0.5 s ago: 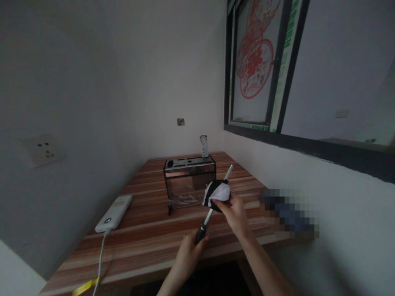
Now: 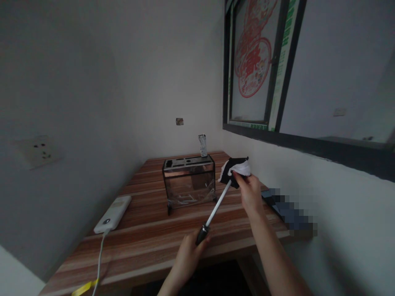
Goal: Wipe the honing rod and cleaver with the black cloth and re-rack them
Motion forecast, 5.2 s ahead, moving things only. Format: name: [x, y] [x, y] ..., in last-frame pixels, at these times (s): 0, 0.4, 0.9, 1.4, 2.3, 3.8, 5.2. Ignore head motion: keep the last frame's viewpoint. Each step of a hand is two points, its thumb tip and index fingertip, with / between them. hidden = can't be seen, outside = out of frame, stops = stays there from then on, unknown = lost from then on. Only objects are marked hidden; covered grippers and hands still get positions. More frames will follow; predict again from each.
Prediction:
honing rod with black handle: [217, 206] [217, 207] [214, 206] [212, 200] [214, 206] [205, 200] [173, 121]
black cloth with white underside: [235, 171] [237, 168] [220, 190] [206, 208] [220, 190] [206, 215] [206, 219]
left hand: [207, 237]/[209, 239] [208, 237]/[209, 239] [207, 236]/[206, 242] [206, 235]/[207, 236] [208, 236]/[207, 241] [204, 232]/[204, 232] [147, 119]/[142, 118]
right hand: [232, 172]/[230, 170] [237, 168]/[231, 170] [215, 195]/[214, 193] [200, 219]/[203, 209] [216, 194]/[217, 190] [213, 225]/[212, 201] [214, 177]/[217, 168]

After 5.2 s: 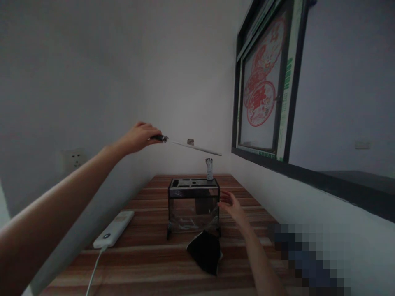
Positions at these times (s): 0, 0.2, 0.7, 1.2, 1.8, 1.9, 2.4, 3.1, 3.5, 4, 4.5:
honing rod with black handle: [184, 145] [182, 143] [188, 141] [189, 144] [190, 148] [190, 148] [192, 154] [194, 176] [194, 185] stops
left hand: [163, 142]/[159, 140] [168, 130]/[164, 126] [184, 123]/[183, 123] [185, 127]/[185, 129] [186, 129]/[187, 131] [186, 130]/[187, 132] [189, 134]/[189, 137] [197, 164]/[195, 168] [195, 172]/[194, 177] [196, 175]/[195, 179] [196, 176]/[199, 181]

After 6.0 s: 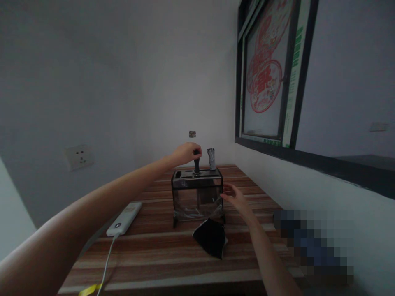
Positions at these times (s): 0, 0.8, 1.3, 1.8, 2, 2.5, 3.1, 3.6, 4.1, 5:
steel cleaver with silver handle: [209, 179] [209, 179] [209, 179] [209, 179] [208, 180] [208, 180] [208, 165] [222, 139] [246, 129] [291, 227]
left hand: [200, 155]/[200, 156] [216, 222]/[222, 221] [209, 243]/[209, 244] [209, 242]/[210, 245] [209, 242]/[210, 244] [209, 241]/[210, 245] [208, 242]/[210, 244] [209, 242]/[210, 244] [207, 245]/[208, 246] [210, 254]/[219, 239]
right hand: [221, 195]/[223, 186] [229, 185]/[228, 185] [223, 153]/[218, 150] [209, 161]/[207, 162] [209, 162]/[210, 164] [209, 163]/[211, 164] [211, 149]/[214, 152] [237, 116]/[236, 123] [258, 148]/[266, 145] [263, 267]/[267, 275]

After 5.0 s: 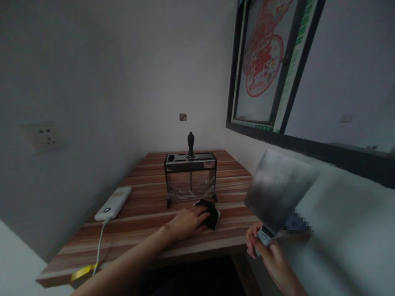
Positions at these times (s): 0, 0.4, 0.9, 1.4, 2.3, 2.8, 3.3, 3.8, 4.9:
black cloth with white underside: [207, 214] [206, 212] [180, 216] [173, 222] [141, 217] [190, 220] [186, 221] [186, 217] [164, 186]
steel cleaver with silver handle: [276, 201] [270, 199] [233, 210] [210, 222] [195, 211] [185, 201] [175, 201] [175, 201] [180, 206]
left hand: [204, 228]/[211, 215] [200, 219]/[209, 212] [178, 208]/[185, 198] [184, 237]/[185, 217] [135, 225]/[137, 214] [193, 241]/[204, 222] [189, 240]/[202, 221] [192, 237]/[202, 212] [172, 195]/[176, 177]
right hand: [251, 235]/[254, 240] [254, 238]/[254, 240] [237, 252]/[230, 247] [217, 262]/[212, 263] [208, 246]/[206, 248] [198, 237]/[196, 239] [196, 234]/[194, 236] [198, 232]/[196, 235] [196, 239]/[197, 236]

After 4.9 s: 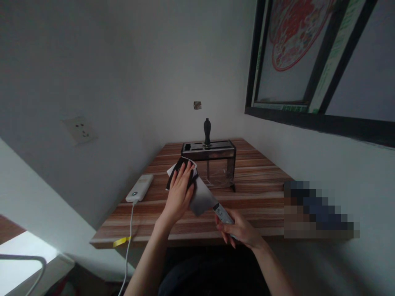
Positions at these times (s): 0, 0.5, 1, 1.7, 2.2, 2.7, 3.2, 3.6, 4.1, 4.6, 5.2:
black cloth with white underside: [182, 174] [178, 166] [190, 180] [206, 205] [204, 201] [194, 184] [182, 168] [179, 162] [188, 176] [210, 202] [211, 201]
left hand: [190, 183]/[194, 166] [187, 173]/[187, 156] [200, 190]/[205, 174] [215, 220]/[224, 202] [214, 217]/[222, 198] [204, 198]/[209, 180] [194, 177]/[196, 160] [190, 169]/[192, 152] [198, 187]/[203, 170] [223, 219]/[232, 201] [223, 220]/[232, 202]

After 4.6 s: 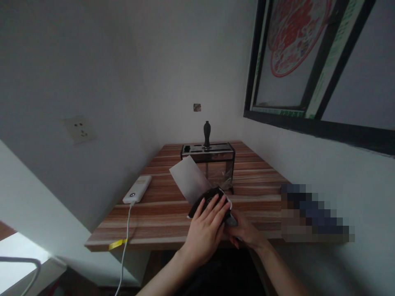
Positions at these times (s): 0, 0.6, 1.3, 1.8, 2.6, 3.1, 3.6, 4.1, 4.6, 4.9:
black cloth with white underside: [209, 205] [210, 204] [188, 177] [178, 164] [197, 183] [211, 202] [203, 193] [188, 174] [178, 164] [183, 167]
left hand: [222, 221]/[230, 203] [222, 223]/[231, 205] [198, 189]/[204, 173] [187, 171]/[190, 156] [206, 195]/[213, 181] [220, 220]/[230, 202] [209, 209]/[219, 192] [196, 184]/[202, 169] [186, 169]/[189, 153] [194, 176]/[198, 160]

